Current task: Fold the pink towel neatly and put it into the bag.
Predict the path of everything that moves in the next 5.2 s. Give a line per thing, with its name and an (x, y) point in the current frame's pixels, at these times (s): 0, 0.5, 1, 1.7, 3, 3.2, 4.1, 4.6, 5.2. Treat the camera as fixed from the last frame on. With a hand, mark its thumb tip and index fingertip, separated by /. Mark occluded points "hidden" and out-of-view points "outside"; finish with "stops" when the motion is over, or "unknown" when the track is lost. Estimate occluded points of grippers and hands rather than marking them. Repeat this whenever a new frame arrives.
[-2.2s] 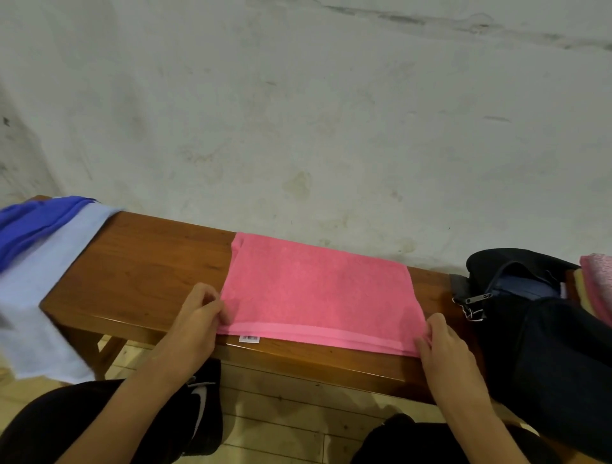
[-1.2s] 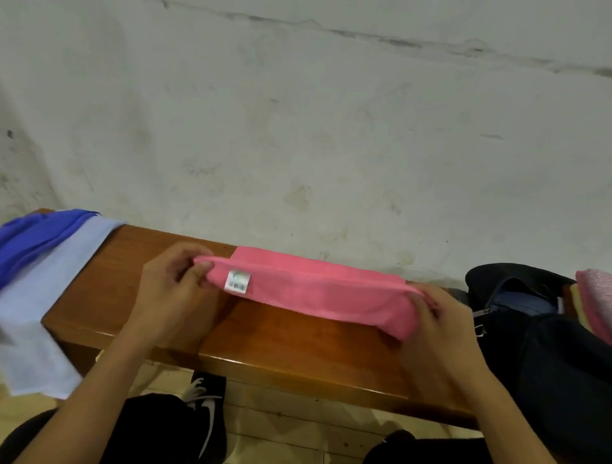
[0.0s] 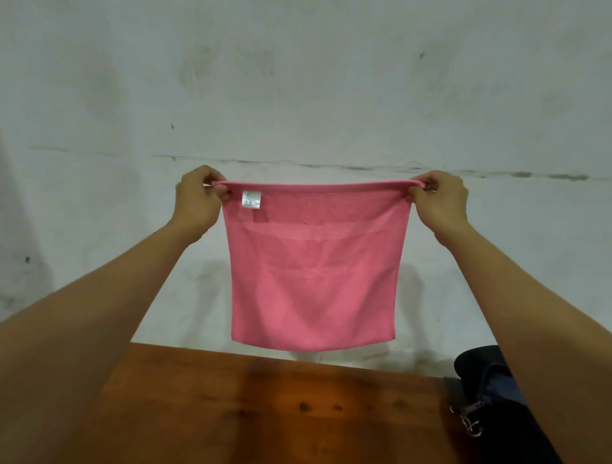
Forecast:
pink towel: (315, 263) (311, 400) (312, 429) (314, 449) (317, 432) (317, 432) (315, 346) (309, 414) (307, 409)
right hand: (415, 193)/(407, 185) (424, 408)/(423, 408) (413, 426)/(408, 432) (400, 417)/(403, 421) (394, 387)/(399, 389) (395, 389)/(401, 389) (405, 347)/(403, 339) outside (358, 461)/outside

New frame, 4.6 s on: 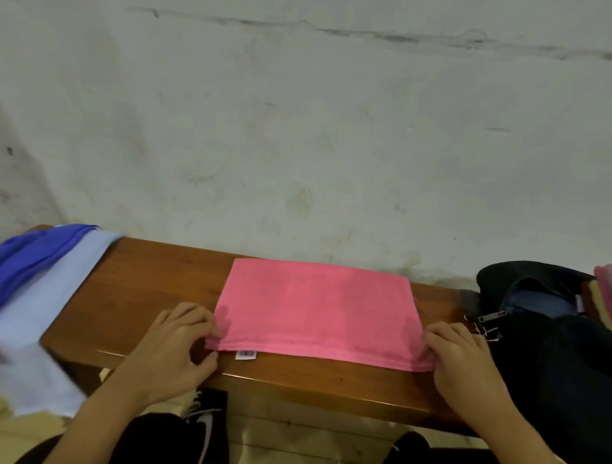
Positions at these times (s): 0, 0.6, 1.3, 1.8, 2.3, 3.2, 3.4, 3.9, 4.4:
pink towel: (320, 312) (319, 307) (319, 311) (319, 311) (319, 313) (312, 313) (308, 314) (309, 315) (302, 315)
left hand: (221, 356)/(227, 345) (291, 349)/(283, 343) (290, 351)/(279, 357) (314, 295)/(312, 265) (315, 298)/(302, 266) (281, 295)/(271, 264) (280, 293)/(263, 264) (257, 287)/(237, 268) (245, 295)/(229, 269)
right hand: (435, 366)/(418, 364) (368, 355)/(373, 358) (358, 356)/(374, 367) (329, 290)/(329, 275) (327, 300)/(335, 271) (337, 297)/(348, 272) (307, 303)/(316, 274) (300, 305)/(307, 274) (298, 305)/(306, 275)

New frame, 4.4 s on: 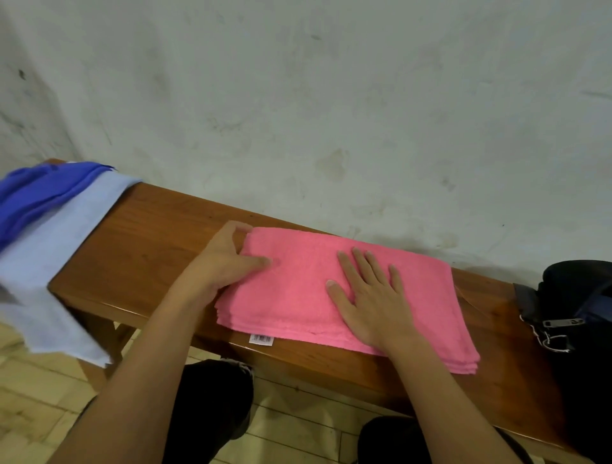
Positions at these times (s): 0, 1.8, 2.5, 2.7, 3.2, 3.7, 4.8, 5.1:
pink towel: (335, 293) (302, 273) (352, 296) (349, 305) (336, 293) (354, 325) (360, 324) (362, 326)
left hand: (274, 263)/(256, 231) (312, 220)/(317, 187) (377, 274)/(375, 226) (380, 287)/(383, 240) (394, 268)/(394, 241) (354, 275)/(329, 268) (346, 245)/(340, 247) (343, 243)/(342, 245)
right hand: (333, 282)/(343, 248) (270, 311)/(289, 242) (375, 289)/(374, 255) (380, 293)/(379, 252) (402, 271)/(386, 281) (392, 291)/(402, 295) (408, 285)/(401, 286) (412, 280)/(412, 286)

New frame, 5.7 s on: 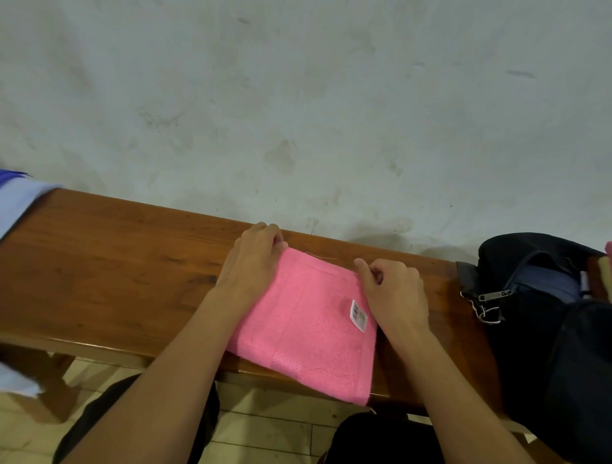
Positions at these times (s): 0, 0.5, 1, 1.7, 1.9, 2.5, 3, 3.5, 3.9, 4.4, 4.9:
pink towel: (308, 320) (297, 332) (290, 317) (297, 297) (306, 300) (298, 292) (338, 261) (593, 283) outside outside outside
left hand: (281, 238)/(282, 241) (297, 275)/(293, 241) (283, 265)/(287, 238) (315, 305)/(310, 257) (324, 337)/(325, 263) (278, 297)/(257, 243) (317, 248)/(291, 215) (530, 243)/(514, 200) outside outside outside
right hand: (360, 258)/(364, 278) (290, 283)/(289, 247) (297, 267)/(304, 236) (317, 264)/(328, 237) (330, 259)/(346, 240) (320, 253)/(326, 250) (354, 210)/(363, 213) outside/(601, 221) outside outside outside

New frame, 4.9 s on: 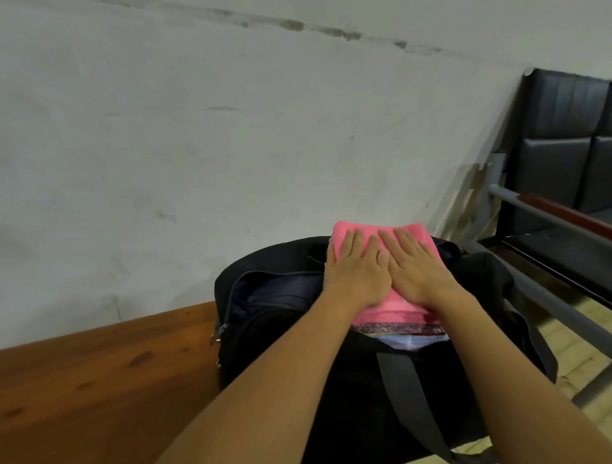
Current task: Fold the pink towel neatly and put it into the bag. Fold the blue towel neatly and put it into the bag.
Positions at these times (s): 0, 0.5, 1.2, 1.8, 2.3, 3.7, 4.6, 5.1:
left hand: (382, 252)/(372, 231) (270, 237)/(287, 256) outside unknown
right hand: (383, 252)/(382, 231) (345, 221)/(335, 245) outside unknown

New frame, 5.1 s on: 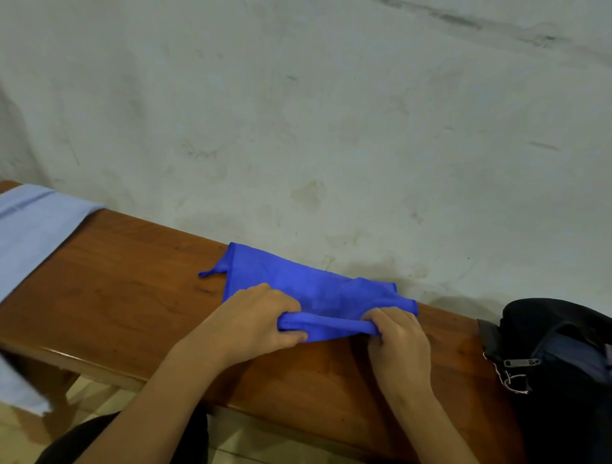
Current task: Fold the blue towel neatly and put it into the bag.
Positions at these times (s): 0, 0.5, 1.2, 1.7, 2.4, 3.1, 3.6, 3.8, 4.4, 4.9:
dark blue towel: (311, 298) (304, 352) (336, 353) (322, 321) (322, 297) (314, 320) (304, 323) (302, 334) (297, 317) (303, 325)
left hand: (306, 327)/(274, 326) (262, 377)/(227, 369) (257, 282)/(271, 298) (282, 228)/(300, 237) (253, 289)/(257, 302) (248, 347)/(227, 343) (228, 368)/(208, 351) (224, 375)/(216, 362) (224, 343)/(217, 343) (224, 345)/(222, 342)
right hand: (377, 333)/(366, 328) (363, 362)/(372, 365) (362, 303)/(354, 337) (350, 326)/(351, 330) (397, 336)/(385, 326) (400, 360)/(381, 355) (401, 360)/(392, 346) (391, 375)/(392, 373) (437, 308)/(419, 315) (398, 351)/(407, 367)

